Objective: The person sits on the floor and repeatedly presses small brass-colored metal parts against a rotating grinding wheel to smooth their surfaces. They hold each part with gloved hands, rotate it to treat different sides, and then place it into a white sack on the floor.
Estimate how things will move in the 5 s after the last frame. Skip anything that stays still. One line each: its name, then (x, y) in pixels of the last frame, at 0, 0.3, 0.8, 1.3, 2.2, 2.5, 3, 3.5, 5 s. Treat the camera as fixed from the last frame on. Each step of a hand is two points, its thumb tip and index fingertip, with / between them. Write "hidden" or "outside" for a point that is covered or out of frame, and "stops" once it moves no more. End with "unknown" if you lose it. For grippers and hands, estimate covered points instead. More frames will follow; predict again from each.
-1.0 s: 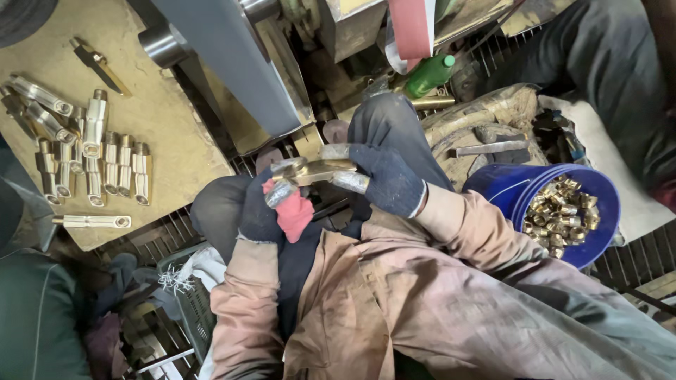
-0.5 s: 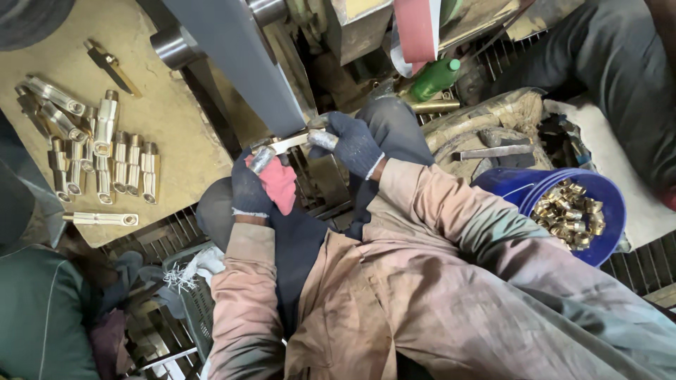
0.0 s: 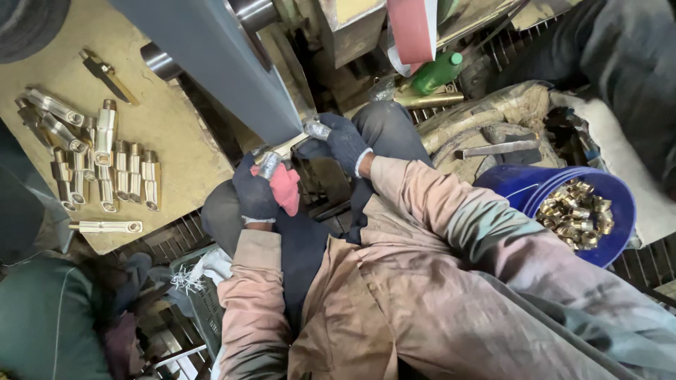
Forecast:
brass faucet body: (288, 145) (286, 148) (293, 153) (342, 193) (303, 149) (299, 138) (300, 138) (300, 139) (273, 155)
pink cloth: (284, 188) (289, 191) (294, 205) (306, 234) (294, 201) (286, 181) (291, 175) (302, 172) (273, 198)
left hand: (253, 155)/(265, 162) (255, 159)/(266, 163) (264, 168)/(277, 171) (297, 225)/(307, 223) (263, 167)/(273, 162) (274, 155)/(283, 150) (284, 151)/(292, 144) (300, 145)/(307, 137) (263, 174)/(255, 176)
right hand: (311, 126)/(305, 127) (304, 124)/(297, 130) (309, 129)/(302, 133) (349, 179)/(338, 193) (328, 146)/(313, 131) (320, 130)/(309, 119) (316, 138)/(307, 120) (308, 145)/(312, 118) (296, 140)/(287, 142)

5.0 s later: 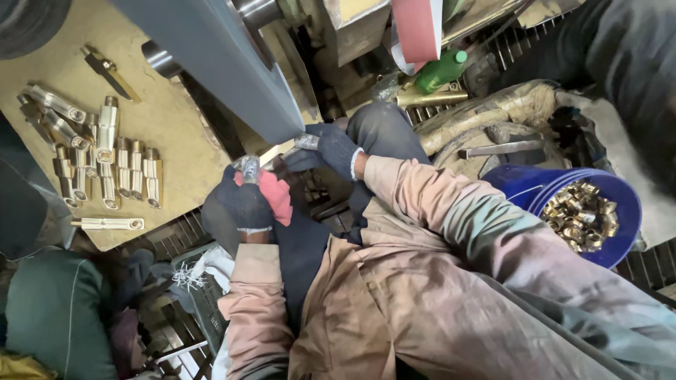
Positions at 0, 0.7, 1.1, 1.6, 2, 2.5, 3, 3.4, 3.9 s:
brass faucet body: (275, 153) (281, 149) (311, 194) (324, 206) (330, 213) (302, 150) (298, 138) (296, 136) (329, 186)
pink cloth: (275, 196) (291, 198) (303, 237) (310, 246) (313, 250) (292, 204) (292, 184) (291, 182) (306, 222)
left hand: (265, 171)/(256, 174) (273, 171)/(272, 169) (275, 216)/(286, 208) (285, 222)/(299, 212) (301, 230)/(300, 214) (270, 175)/(274, 169) (276, 152)/(283, 152) (276, 148)/(283, 148) (295, 202)/(300, 190)
right hand: (298, 138)/(289, 140) (297, 139)/(284, 144) (346, 181)/(328, 164) (361, 203)/(338, 171) (355, 215)/(335, 188) (323, 150)/(312, 134) (317, 127)/(315, 121) (314, 121)/(313, 120) (354, 204)/(338, 173)

